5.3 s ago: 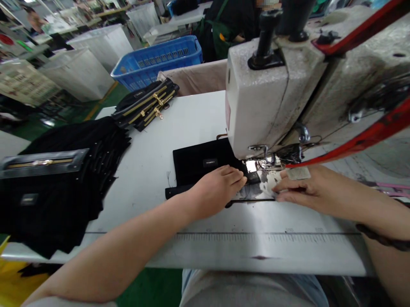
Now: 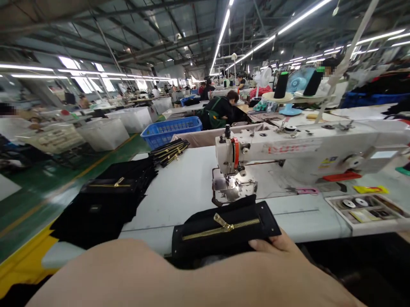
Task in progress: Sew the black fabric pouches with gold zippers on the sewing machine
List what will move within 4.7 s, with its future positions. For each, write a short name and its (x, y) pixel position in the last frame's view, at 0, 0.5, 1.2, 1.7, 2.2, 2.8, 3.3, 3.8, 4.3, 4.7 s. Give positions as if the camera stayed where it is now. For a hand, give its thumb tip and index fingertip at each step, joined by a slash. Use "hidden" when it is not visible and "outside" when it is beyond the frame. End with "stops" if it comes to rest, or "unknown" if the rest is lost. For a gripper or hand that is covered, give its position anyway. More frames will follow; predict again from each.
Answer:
black fabric pouch with gold zipper: (224, 230) (269, 219) (220, 258) (219, 240) (216, 232) (207, 224) (205, 220) (208, 216) (206, 213) (214, 196)
right hand: (248, 238)/(237, 227) (263, 230)/(251, 218) (243, 223)/(235, 232) (237, 211)/(256, 227) (232, 209)/(249, 226) (243, 216)/(248, 224) (239, 216)/(251, 214) (242, 213)/(229, 210) (229, 205)/(225, 206) (233, 189)/(227, 193)

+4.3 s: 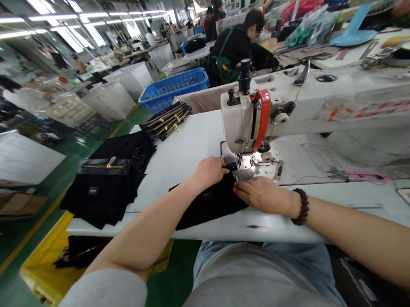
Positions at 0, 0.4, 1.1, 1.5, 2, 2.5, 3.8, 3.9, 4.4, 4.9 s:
black fabric pouch with gold zipper: (213, 200) (223, 177) (224, 180) (223, 180) (222, 181) (221, 181) (211, 162) stops
left hand: (227, 171)/(224, 172) (227, 152)/(227, 152) (236, 153)/(238, 155) (237, 153)/(240, 153) (238, 153)/(240, 154) (236, 153)/(240, 152) (236, 177)/(239, 171) (232, 169)/(237, 168) (234, 173)/(240, 170) (239, 182)/(243, 180)
right hand: (241, 194)/(236, 193) (248, 172)/(239, 174) (250, 178)/(244, 181) (248, 181)/(243, 183) (246, 182)/(240, 182) (247, 180)/(240, 179) (251, 166)/(256, 163) (248, 164)/(254, 162) (250, 179)/(245, 175) (249, 186)/(250, 187)

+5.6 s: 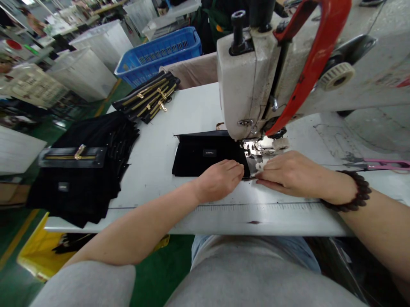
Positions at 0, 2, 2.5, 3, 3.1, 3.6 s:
black fabric pouch with gold zipper: (208, 154) (205, 139) (203, 134) (202, 134) (202, 134) (198, 146)
left hand: (243, 177)/(243, 174) (235, 161)/(240, 158) (235, 152)/(236, 151) (235, 152)/(236, 150) (235, 152)/(235, 151) (235, 154)/(235, 154)
right hand: (256, 182)/(259, 182) (254, 165)/(243, 158) stops

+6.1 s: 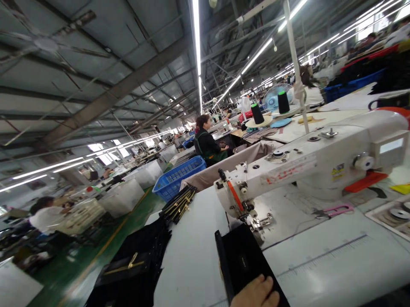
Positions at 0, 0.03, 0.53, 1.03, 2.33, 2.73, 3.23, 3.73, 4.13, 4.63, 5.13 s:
black fabric pouch with gold zipper: (245, 263) (245, 262) (246, 262) (247, 262) (247, 263) (247, 264) (246, 263) (246, 260) (239, 243) (232, 227) (228, 216)

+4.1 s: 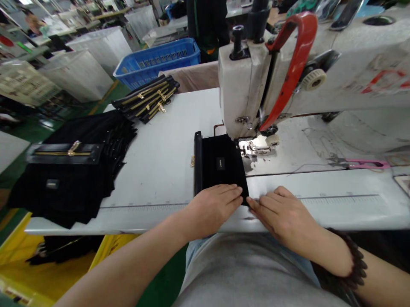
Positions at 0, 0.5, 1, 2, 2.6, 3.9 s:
black fabric pouch with gold zipper: (220, 165) (217, 148) (214, 134) (207, 122) (207, 171) (207, 175)
left hand: (234, 207)/(243, 200) (231, 179)/(238, 175) (229, 163)/(235, 158) (227, 150)/(230, 146) (237, 176)/(242, 164) (238, 179)/(241, 164)
right hand: (254, 210)/(248, 205) (247, 180)/(243, 179) (243, 165)/(240, 159) (242, 162)/(241, 160) (252, 173)/(247, 174) (256, 174)/(253, 182)

